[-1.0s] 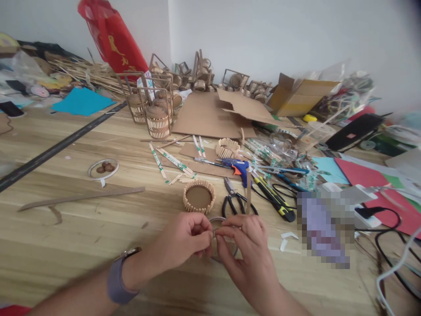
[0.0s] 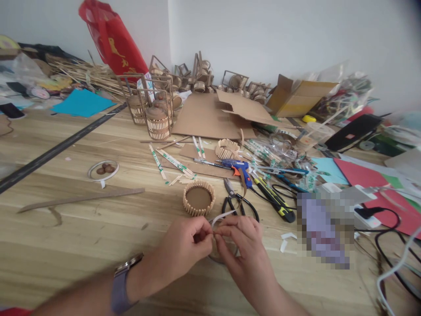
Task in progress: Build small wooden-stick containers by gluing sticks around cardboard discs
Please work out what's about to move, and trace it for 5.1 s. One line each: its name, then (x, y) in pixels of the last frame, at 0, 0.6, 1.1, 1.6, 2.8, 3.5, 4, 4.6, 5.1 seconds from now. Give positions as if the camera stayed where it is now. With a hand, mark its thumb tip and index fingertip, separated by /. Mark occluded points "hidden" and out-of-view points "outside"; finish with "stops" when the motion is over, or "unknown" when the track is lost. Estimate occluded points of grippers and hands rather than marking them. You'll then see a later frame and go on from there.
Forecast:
brown cardboard strip: (241, 200) (240, 199) (238, 199) (239, 206) (206, 202) (203, 225) (256, 210) (248, 258) (251, 242)
round wooden-stick container: (199, 198) (199, 198) (199, 198) (199, 198) (199, 198) (199, 198) (199, 198) (198, 200) (208, 196)
white tape backing strip: (223, 215) (223, 213) (222, 214) (234, 214) hidden hidden hidden hidden hidden
left hand: (209, 239)/(208, 245) (210, 241)/(208, 246) (213, 243)/(210, 248) (207, 231)/(205, 235) (151, 199)/(144, 207) (174, 208)/(165, 224) (179, 194)/(178, 201) (173, 180)/(171, 178) (196, 200)/(195, 189)
right hand: (220, 232)/(216, 238) (221, 233)/(215, 239) (222, 234)/(217, 240) (240, 211)/(240, 220) (355, 179)/(341, 184) (278, 171)/(273, 171) (236, 200)/(231, 206) (205, 209)/(204, 217) (216, 189)/(219, 195)

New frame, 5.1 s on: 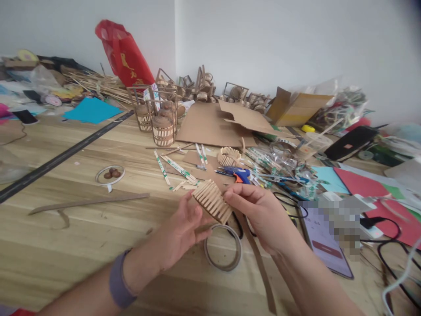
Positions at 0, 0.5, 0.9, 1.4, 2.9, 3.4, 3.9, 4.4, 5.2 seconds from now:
brown cardboard strip: (254, 246) (274, 236) (272, 239) (248, 261) (200, 253) (273, 235) (208, 216) (208, 218) (202, 218)
round wooden-stick container: (212, 202) (196, 196) (194, 196) (185, 198) (187, 188) (183, 183) (193, 192) (195, 193) (197, 197)
left hand: (201, 205)/(199, 195) (185, 187)/(196, 190) (181, 185)/(198, 192) (176, 190)/(208, 203) (167, 181)/(190, 183) (171, 180)/(180, 175) (186, 202)/(186, 177) (196, 208)/(188, 178) (191, 201)/(197, 184)
right hand: (220, 195)/(223, 200) (263, 194)/(263, 205) (263, 200)/(262, 212) (228, 226)/(228, 231) (199, 254)/(206, 260) (230, 195)/(234, 207) (211, 218)/(220, 232) (209, 220)/(223, 232) (208, 220)/(213, 232)

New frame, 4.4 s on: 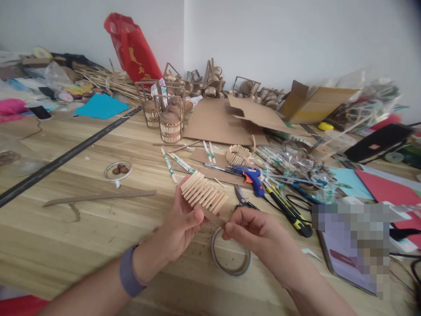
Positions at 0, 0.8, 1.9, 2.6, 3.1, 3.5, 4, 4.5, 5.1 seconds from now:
left hand: (206, 211)/(197, 177) (201, 202)/(205, 184) (202, 213)/(198, 179) (203, 206)/(204, 179) (204, 209)/(199, 178) (204, 208)/(198, 178) (202, 206)/(202, 178) (198, 200)/(205, 182) (197, 204)/(218, 197)
right hand: (219, 224)/(234, 237) (218, 223)/(222, 235) (223, 220)/(219, 225) (223, 218)/(220, 221) (224, 216)/(220, 219) (224, 215)/(220, 218) (223, 215)/(223, 216) (224, 215)/(219, 217) (220, 214)/(220, 216)

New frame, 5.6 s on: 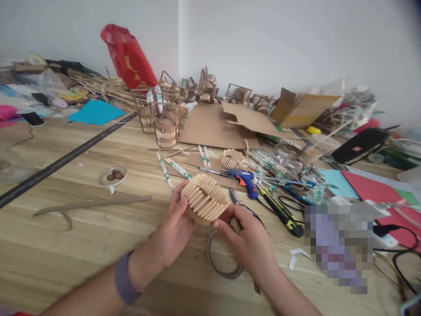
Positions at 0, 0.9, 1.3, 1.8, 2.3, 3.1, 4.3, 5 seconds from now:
round wooden-stick container: (205, 199) (197, 195) (195, 191) (199, 196) (202, 201) (206, 198) (197, 193) (204, 202)
left hand: (187, 194)/(189, 183) (197, 208)/(192, 182) (191, 200)/(190, 179) (191, 203)/(197, 184) (192, 206)/(203, 197) (190, 196)/(190, 182) (199, 207)/(197, 185) (204, 217)/(207, 188)
right hand: (214, 218)/(219, 222) (210, 220)/(212, 218) (216, 218)/(216, 225) (218, 217)/(218, 226) (218, 217)/(217, 225) (213, 216)/(212, 210) (222, 215)/(222, 222) (219, 217)/(216, 220)

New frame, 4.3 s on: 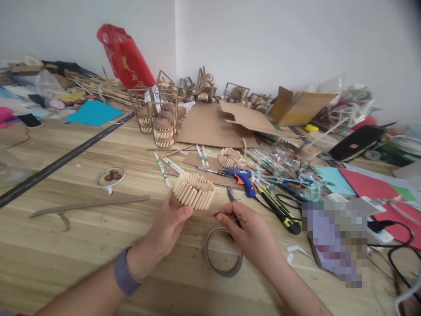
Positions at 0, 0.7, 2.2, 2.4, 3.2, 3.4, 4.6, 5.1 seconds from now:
brown cardboard strip: (200, 212) (203, 223) (199, 218) (197, 213) (199, 212) (196, 208) (199, 222) (199, 221)
round wooden-stick container: (193, 192) (200, 201) (195, 195) (191, 191) (192, 191) (188, 188) (198, 199) (197, 198)
left hand: (195, 206)/(194, 185) (199, 215)/(203, 187) (198, 213)/(192, 188) (191, 205)/(190, 183) (186, 202)/(189, 181) (185, 198)/(186, 180) (189, 210)/(200, 189) (192, 212)/(206, 195)
right hand: (219, 214)/(219, 220) (216, 216)/(213, 219) (206, 222)/(206, 218) (211, 218)/(212, 219) (217, 213)/(218, 222) (216, 218)/(218, 228) (217, 213)/(217, 220) (217, 211)/(216, 207)

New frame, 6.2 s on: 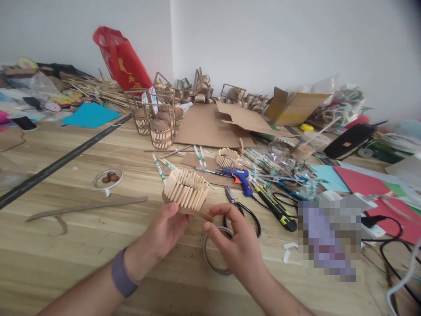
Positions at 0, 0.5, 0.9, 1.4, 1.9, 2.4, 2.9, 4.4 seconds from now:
brown cardboard strip: (188, 212) (189, 216) (190, 220) (191, 225) (193, 228) (195, 231) (194, 226) (194, 220)
round wooden-stick container: (186, 191) (188, 193) (191, 196) (193, 199) (194, 201) (196, 203) (195, 200) (194, 198)
left hand: (180, 201)/(194, 192) (178, 205)/(193, 196) (181, 210)/(196, 199) (181, 214)/(201, 200) (185, 218)/(205, 206) (192, 225)/(211, 196) (188, 216)/(203, 201) (188, 215)/(205, 199)
right hand: (206, 220)/(210, 216) (213, 217)/(212, 224) stops

